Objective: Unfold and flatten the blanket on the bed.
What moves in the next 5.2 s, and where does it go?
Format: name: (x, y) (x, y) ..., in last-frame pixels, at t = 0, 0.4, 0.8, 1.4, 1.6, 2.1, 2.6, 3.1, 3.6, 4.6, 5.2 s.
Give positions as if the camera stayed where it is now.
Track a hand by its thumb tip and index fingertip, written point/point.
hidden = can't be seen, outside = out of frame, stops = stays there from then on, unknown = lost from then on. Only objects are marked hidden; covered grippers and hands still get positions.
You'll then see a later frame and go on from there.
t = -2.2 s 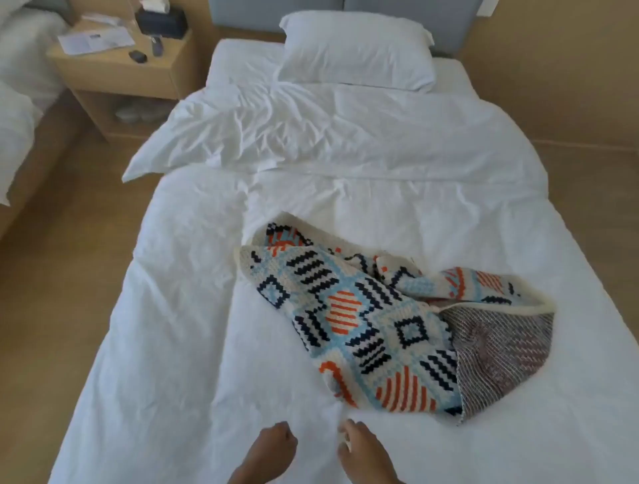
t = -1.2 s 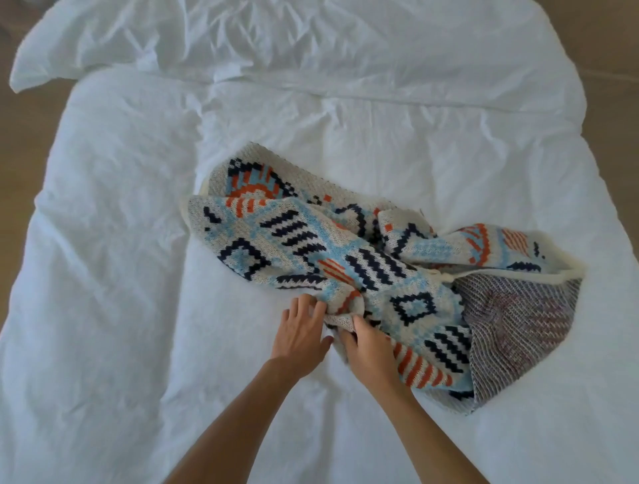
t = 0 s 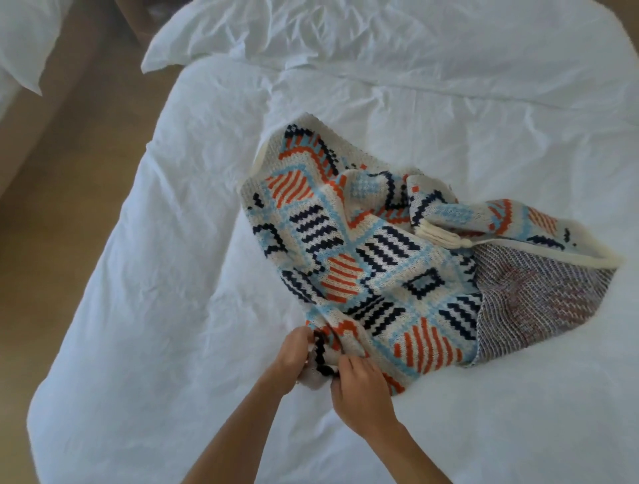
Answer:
patterned knit blanket with tassels: (411, 269) (405, 268) (381, 265) (359, 266) (367, 268) (353, 268) (361, 271) (328, 280) (288, 286) (279, 282) (306, 255)
left hand: (314, 340)/(324, 348) (319, 337)/(332, 340) (202, 335)/(208, 344) (209, 353)/(213, 348) (227, 352)/(238, 379) (180, 282)/(194, 281) (195, 310)/(185, 308) (156, 359)/(155, 332) (92, 421)/(87, 392) (92, 430)/(102, 422) (195, 265)/(191, 263)
right hand: (336, 384)/(337, 382) (320, 383)/(316, 377) (292, 374)/(300, 364) (251, 361)/(254, 349) (259, 389)/(271, 388) (259, 355)/(273, 323) (261, 380)/(252, 349) (219, 355)/(202, 340) (190, 360)/(167, 333) (164, 346)/(153, 343) (230, 231)/(223, 219)

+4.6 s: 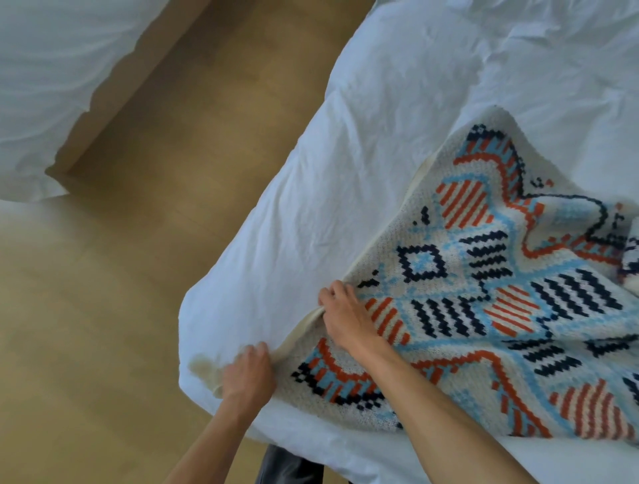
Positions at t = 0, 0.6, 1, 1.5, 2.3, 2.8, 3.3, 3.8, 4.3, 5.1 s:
patterned knit blanket with tassels: (524, 304) (544, 289) (539, 279) (532, 283) (528, 257) (477, 246) (512, 246) (515, 278) (516, 286) (559, 311)
left hand: (257, 363)/(263, 358) (376, 238)/(369, 233) (403, 204)/(399, 197) (409, 218)/(411, 206) (403, 180)/(400, 188) (379, 167)/(375, 176) (366, 168)/(357, 179) (333, 237)/(320, 247) (306, 333)/(292, 332) (387, 379)/(385, 367)
right hand: (332, 308)/(321, 302) (419, 214)/(412, 197) (444, 176)/(434, 160) (464, 194)/(459, 178) (462, 129)/(460, 122) (415, 143)/(400, 118) (393, 156)/(390, 139) (353, 327)/(350, 310) (338, 416)/(337, 387) (443, 432)/(439, 419)

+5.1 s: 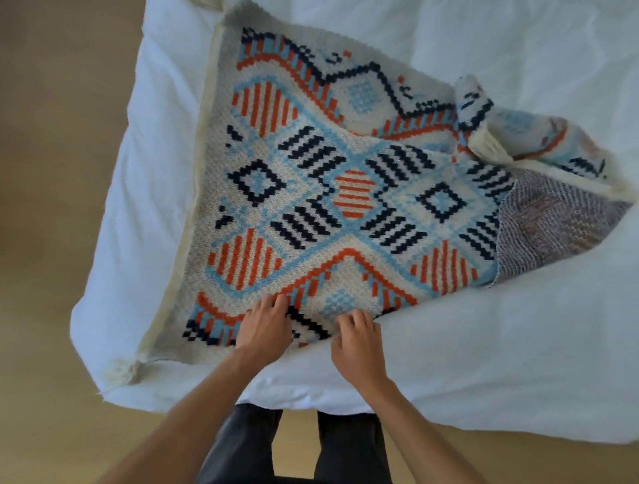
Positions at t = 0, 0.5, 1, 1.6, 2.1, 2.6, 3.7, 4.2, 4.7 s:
patterned knit blanket with tassels: (409, 200) (424, 202) (418, 199) (415, 206) (416, 215) (443, 222) (447, 225) (459, 226) (493, 251)
left hand: (285, 314)/(283, 304) (346, 298)/(346, 282) (348, 273)/(348, 259) (362, 316)/(360, 318) (386, 343)/(392, 326) (434, 349)/(419, 323) (452, 383)/(456, 362) (490, 357)/(482, 355) (549, 350)/(544, 339)
right hand: (343, 337)/(339, 328) (433, 295)/(424, 269) (424, 271)/(413, 246) (444, 306)/(443, 311) (481, 327)/(475, 310) (538, 339)/(543, 325) (550, 383)/(539, 362) (581, 381)/(581, 352) (614, 364)/(621, 342)

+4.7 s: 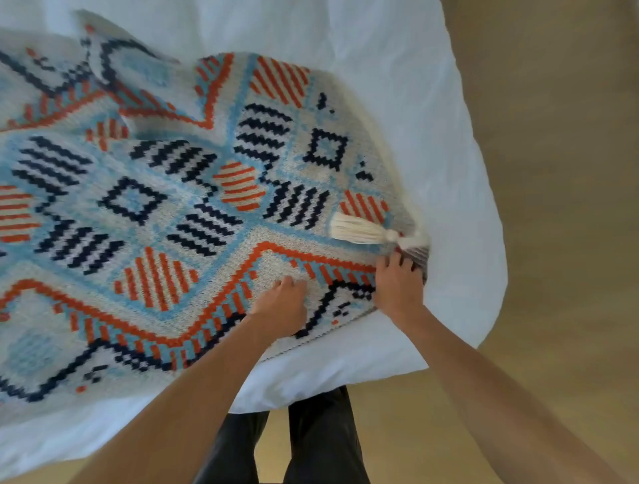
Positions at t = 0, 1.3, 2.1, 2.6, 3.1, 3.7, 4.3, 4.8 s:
patterned knit blanket with tassels: (185, 215) (232, 225) (132, 191) (132, 192) (169, 184) (220, 155) (221, 136) (230, 142)
left hand: (295, 300)/(301, 289) (377, 326)/(385, 312) (241, 152)/(242, 143) (184, 152)/(169, 130) (170, 108)/(166, 97) (240, 52)/(237, 9) (217, 5)/(221, 2) (251, 59)/(245, 25)
right hand: (381, 287)/(387, 261) (448, 341)/(435, 323) (314, 162)/(311, 155) (261, 127)/(242, 84) (283, 103)/(285, 92) (347, 48)/(348, 24) (352, 6)/outside (330, 60)/(335, 45)

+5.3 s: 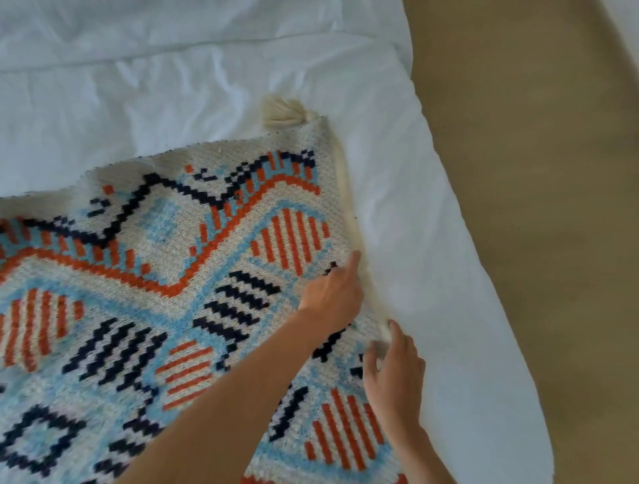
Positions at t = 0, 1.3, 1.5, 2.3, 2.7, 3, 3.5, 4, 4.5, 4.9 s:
patterned knit blanket with tassels: (185, 334) (180, 367) (170, 372) (32, 446) outside outside outside outside outside outside
left hand: (356, 278)/(360, 249) (403, 442)/(417, 401) (422, 442)/(409, 400) outside/(167, 455) outside outside outside outside outside outside
right hand: (368, 345)/(383, 326) outside outside outside outside outside outside outside outside outside

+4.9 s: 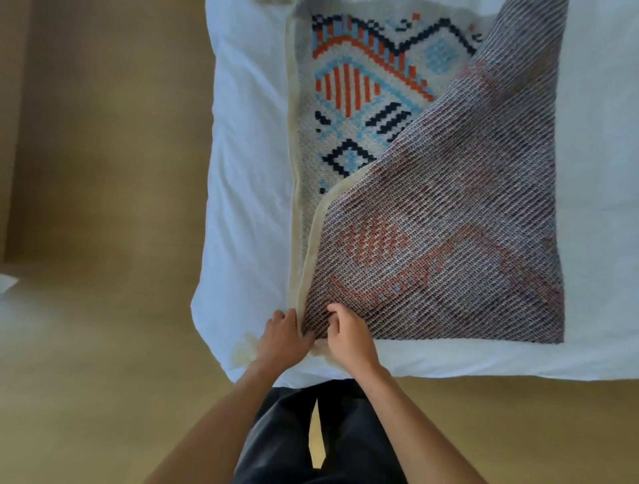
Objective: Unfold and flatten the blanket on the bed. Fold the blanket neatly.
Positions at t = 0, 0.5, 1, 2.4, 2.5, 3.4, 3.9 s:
patterned knit blanket with tassels: (431, 180) (435, 177) (425, 181) (425, 181) (425, 181) (422, 166) (420, 178)
left hand: (307, 330)/(295, 325) (257, 363)/(258, 345) (133, 408)/(141, 405) (35, 54)/(40, 61) (72, 37)/(76, 45) outside (301, 2)/outside
right hand: (334, 318)/(327, 301) (355, 348)/(349, 346) (276, 375)/(272, 396) (177, 133)/(170, 139) (206, 137)/(201, 143) (282, 54)/(290, 66) (294, 90)/(305, 91)

